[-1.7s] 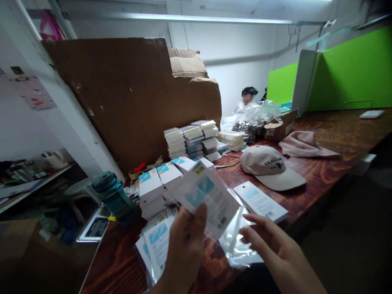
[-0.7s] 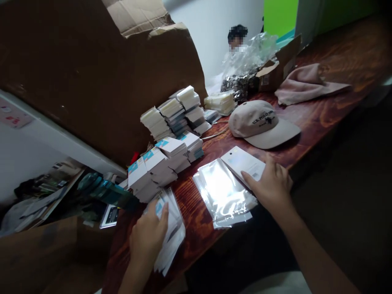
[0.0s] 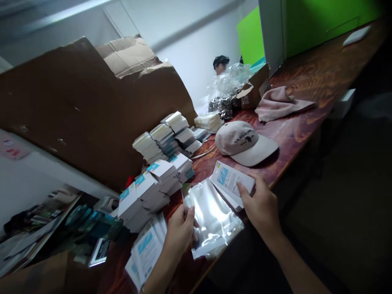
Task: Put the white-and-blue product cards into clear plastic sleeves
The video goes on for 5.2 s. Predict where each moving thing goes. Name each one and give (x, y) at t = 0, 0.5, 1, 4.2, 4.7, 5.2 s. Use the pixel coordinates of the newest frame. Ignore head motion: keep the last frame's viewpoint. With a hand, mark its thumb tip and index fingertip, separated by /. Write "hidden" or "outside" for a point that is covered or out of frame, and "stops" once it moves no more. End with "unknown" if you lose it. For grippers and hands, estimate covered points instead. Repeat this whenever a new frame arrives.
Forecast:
white-and-blue product card: (233, 180) (234, 179) (236, 179) (177, 195) (164, 222) (129, 268)
clear plastic sleeve: (206, 210) (203, 205) (198, 192) (175, 195) (164, 224) (128, 270)
right hand: (241, 182)/(245, 174) (244, 181)/(249, 177) (249, 177)/(256, 192) unknown

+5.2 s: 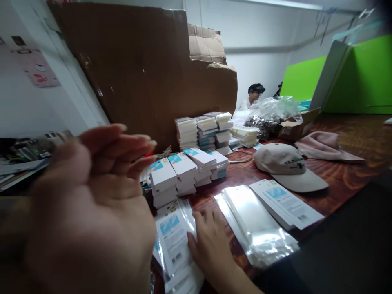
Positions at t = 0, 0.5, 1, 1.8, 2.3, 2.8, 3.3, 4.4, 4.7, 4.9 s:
white-and-blue product card: (174, 237) (177, 223) stops
clear plastic sleeve: (174, 238) (178, 224) stops
white-and-blue product card: (286, 203) (286, 203) (289, 196) (292, 198) (306, 222) (309, 209) (290, 193) (283, 183) (284, 186) (259, 191)
clear plastic sleeve: (252, 220) (252, 220) (252, 220) (257, 219) (250, 198) (273, 190) (253, 166) (275, 184) (278, 189) (256, 194)
left hand: (91, 149)/(121, 138) (253, 210)/(233, 210) (243, 202)/(232, 211) (245, 196)/(239, 211) (242, 176)/(239, 178) (285, 187)/(274, 180) (261, 168)/(257, 166) (290, 201)/(296, 216) unknown
right hand: (196, 231)/(192, 221) (289, 206)/(305, 202) (303, 204)/(309, 199) (304, 204)/(309, 200) (319, 205)/(310, 206) (329, 203)/(321, 202) (308, 211)/(299, 221) (317, 208)/(293, 198) (305, 207)/(296, 204) (274, 212)/(269, 213)

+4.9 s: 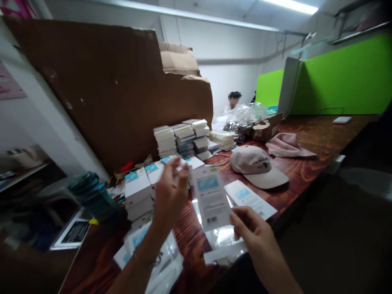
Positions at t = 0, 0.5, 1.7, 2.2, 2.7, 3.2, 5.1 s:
white-and-blue product card: (211, 197) (161, 252) (154, 231) (154, 231) (154, 231) (154, 231) hidden
clear plastic sleeve: (211, 199) (162, 254) (154, 232) (154, 232) (154, 232) (154, 232) hidden
white-and-blue product card: (250, 200) (250, 200) (249, 211) (251, 205) (239, 198) (237, 186) (157, 244)
clear plastic sleeve: hidden (225, 221) (212, 190) (223, 191) (210, 179) (233, 185) (157, 246)
left hand: (187, 167)/(183, 160) (149, 163)/(153, 160) (205, 177)/(207, 182) (225, 186)/(226, 187) (215, 180)/(218, 178) (232, 190)/(235, 191) (137, 162)/(146, 163)
right hand: (229, 215)/(228, 215) (182, 232)/(185, 204) (262, 201)/(257, 201) (264, 200)/(262, 201) (261, 207)/(258, 213) (254, 212)/(248, 218) (169, 255)/(168, 237)

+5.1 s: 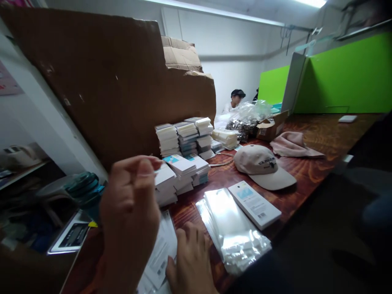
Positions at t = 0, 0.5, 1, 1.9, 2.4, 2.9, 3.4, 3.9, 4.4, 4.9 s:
white-and-blue product card: (163, 249) (152, 241) (152, 241) (152, 241) (152, 241) (152, 241) (152, 241) (152, 241) hidden hidden
clear plastic sleeve: (163, 251) (152, 243) (152, 243) (152, 243) (152, 243) (152, 243) (152, 243) (152, 243) hidden hidden
white-and-blue product card: (254, 203) (254, 203) (254, 203) (251, 216) (249, 203) (241, 199) (251, 198) (249, 198) (155, 254) (153, 247)
clear plastic sleeve: (232, 227) (232, 227) (230, 222) (221, 200) (222, 182) (218, 174) (241, 189) (250, 200) (155, 255) (153, 249)
left hand: (144, 163)/(154, 163) (219, 214)/(210, 222) (213, 209)/(208, 220) (210, 187)/(208, 190) (221, 182)/(215, 179) (214, 176)/(214, 179) (247, 198)/(251, 203) (257, 216)/(260, 221) (138, 162)/(137, 150) (220, 213)/(209, 221)
right hand: (175, 260)/(173, 240) (260, 211)/(271, 204) (265, 206)/(272, 201) (271, 202)/(266, 208) (270, 200)/(267, 205) (265, 208)/(259, 212) (275, 215)/(264, 213) (264, 213)/(263, 205) (165, 254)/(166, 241) (257, 207)/(269, 200)

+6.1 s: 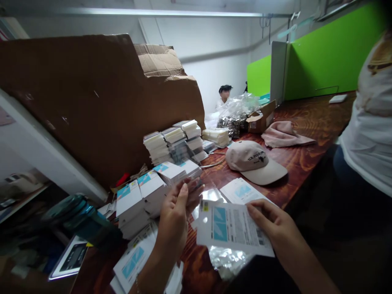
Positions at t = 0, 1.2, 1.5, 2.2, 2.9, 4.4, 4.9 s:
white-and-blue product card: (234, 228) (263, 221) (156, 248) (144, 258) stops
clear plastic sleeve: (193, 186) (252, 225) (155, 251) (144, 259) stops
white-and-blue product card: (244, 194) (244, 194) (244, 194) (244, 194) (248, 199) (220, 196) (222, 194)
clear plastic sleeve: hidden hidden (224, 226) (224, 226) (212, 215) (205, 190) (221, 194)
left hand: (189, 184)/(190, 180) (238, 231)/(253, 230) (110, 197)/(103, 176) (214, 216)/(202, 228) (200, 199)/(201, 216) (216, 198)/(226, 204) (229, 210)/(239, 218)
right hand: (248, 206)/(248, 210) (253, 213)/(255, 199) (173, 249)/(173, 255) (253, 205)/(268, 196) (265, 198)/(264, 196) (244, 207)/(243, 213) (242, 209)/(243, 219)

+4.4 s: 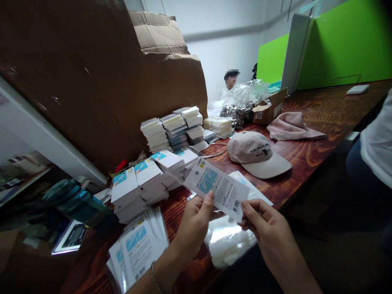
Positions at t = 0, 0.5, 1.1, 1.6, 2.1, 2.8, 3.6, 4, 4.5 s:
white-and-blue product card: (217, 189) (220, 187) (166, 193) (145, 245) (139, 250) stops
clear plastic sleeve: (202, 181) (219, 187) (166, 197) (144, 248) (139, 252) stops
white-and-blue product card: (252, 189) (252, 189) (252, 189) (252, 189) (263, 189) (244, 265) (209, 279) (174, 273) (167, 255)
clear plastic sleeve: hidden hidden (223, 220) (223, 220) (219, 218) (182, 240) (173, 282) (122, 249) (172, 238)
left hand: (213, 191)/(224, 198) (226, 204)/(237, 214) (162, 220)/(155, 215) (153, 248)/(137, 245) (209, 223)/(206, 240) (179, 234)/(181, 227) (171, 269)/(171, 253) (122, 266)/(128, 254) (184, 267)/(188, 252)
right hand: (242, 202)/(241, 207) (240, 205)/(240, 214) (250, 198)/(258, 190) (248, 202)/(257, 189) (266, 192)/(267, 181) (233, 226)/(229, 234) (219, 229)/(214, 230) (212, 254)/(218, 270) (204, 252)/(210, 264)

